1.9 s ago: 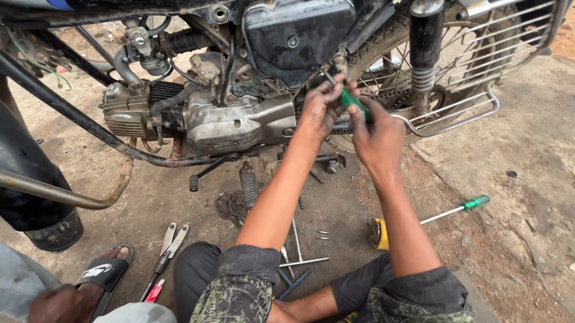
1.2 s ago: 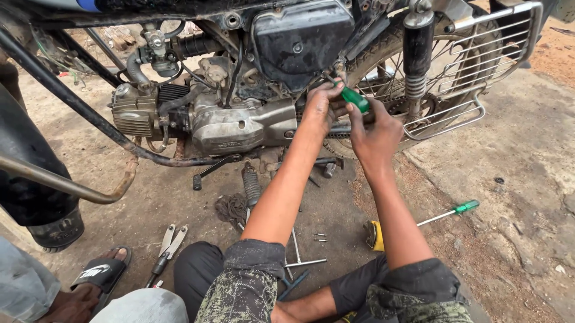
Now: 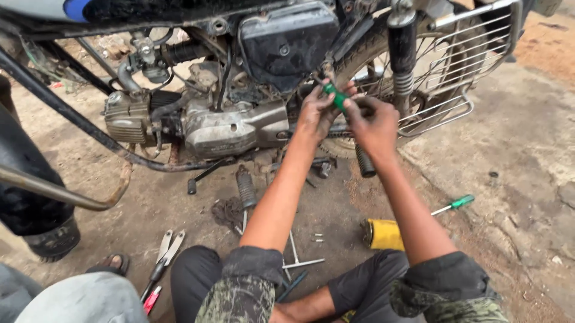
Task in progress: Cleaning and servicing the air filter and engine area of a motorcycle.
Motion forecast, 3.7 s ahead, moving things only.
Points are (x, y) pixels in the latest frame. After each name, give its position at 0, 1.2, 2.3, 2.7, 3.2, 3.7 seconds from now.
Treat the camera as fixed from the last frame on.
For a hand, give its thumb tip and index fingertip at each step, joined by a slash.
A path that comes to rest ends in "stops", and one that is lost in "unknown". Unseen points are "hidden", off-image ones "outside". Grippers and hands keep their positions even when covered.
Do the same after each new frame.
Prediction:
short green-handled screwdriver: (335, 95) (339, 97) (334, 103) (331, 108) (339, 207) (318, 239)
left hand: (333, 96)/(334, 81) (329, 90)/(335, 82) (320, 81)/(323, 80) (315, 78)/(320, 78) (301, 133)/(306, 132) (282, 201)/(283, 201)
right hand: (345, 106)/(351, 102) (344, 110)/(345, 108) (351, 119)/(339, 101) (339, 125)/(340, 106) (353, 217)/(354, 218) (332, 240)/(329, 241)

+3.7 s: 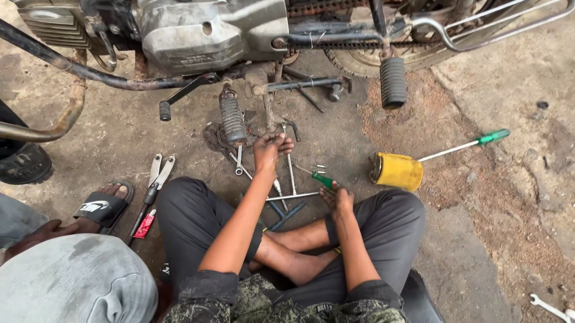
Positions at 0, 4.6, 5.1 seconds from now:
short green-handled screwdriver: (320, 179) (302, 196) (312, 188)
long metal screw: (284, 131) (148, 124) (148, 124)
left hand: (282, 135)/(282, 136) outside unknown

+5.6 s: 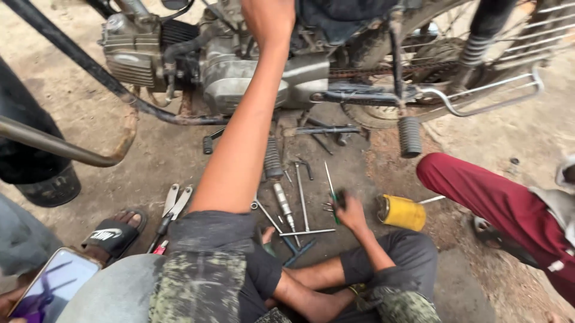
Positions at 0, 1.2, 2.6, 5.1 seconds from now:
short green-handled screwdriver: (334, 197) outside outside hidden
right hand: (332, 200)/(338, 194) outside outside outside

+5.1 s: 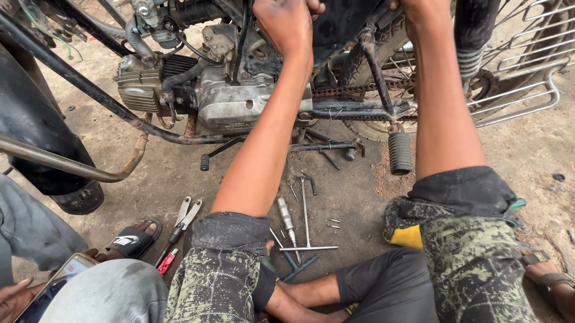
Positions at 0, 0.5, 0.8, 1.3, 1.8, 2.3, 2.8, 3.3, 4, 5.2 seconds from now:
short green-handled screwdriver: hidden hidden hidden (347, 27) (420, 58) (384, 137) (341, 227) (338, 234) (347, 257) (347, 257)
black air filter cover: (341, 22) (341, 22) (341, 22) (324, 24) (325, 29) (312, 50) (317, 205) (312, 227) (311, 233) (301, 304)
yellow foam air filter: (406, 236) (406, 236) (406, 236) (406, 236) (406, 236) (406, 236) (406, 236) (406, 236) (396, 236) (330, 228)
left hand: outside outside/(302, 14) outside/(296, 11) outside (293, 25)/(264, 7) (279, 38)/(272, 23) (311, 194)/(296, 191) (290, 213)/(285, 216) (293, 230)/(283, 215) (323, 256)/(328, 216)

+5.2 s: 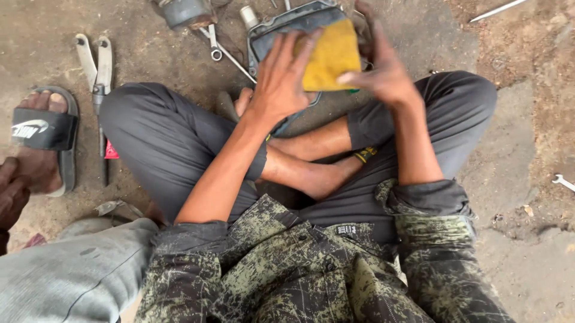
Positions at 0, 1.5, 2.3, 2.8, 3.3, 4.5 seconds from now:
yellow foam air filter: (332, 56) (293, 135) (358, 295) (327, 199) (286, 257) hidden
left hand: (312, 92)/(314, 26) (234, 70)/outside (334, 174)/outside (317, 147)/outside (310, 104)/(227, 8) outside
right hand: (343, 75)/(370, 7) (334, 118)/outside (375, 90)/outside (390, 137)/outside (335, 145)/outside unknown

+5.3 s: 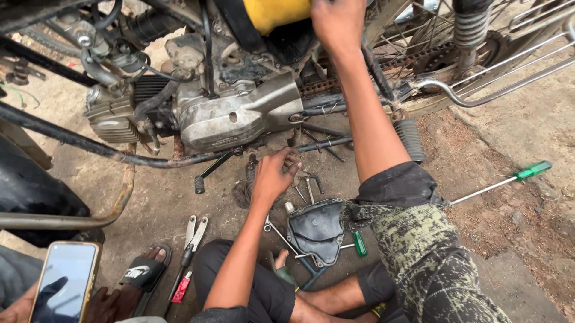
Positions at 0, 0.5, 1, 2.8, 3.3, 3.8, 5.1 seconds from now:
yellow foam air filter: (273, 9) (273, 1) (289, 0) (290, 5) outside hidden hidden
left hand: (298, 165)/(294, 152) (293, 149)/(294, 138) outside outside (293, 13)/outside (322, 85)/(321, 70) (319, 114)/(313, 107)

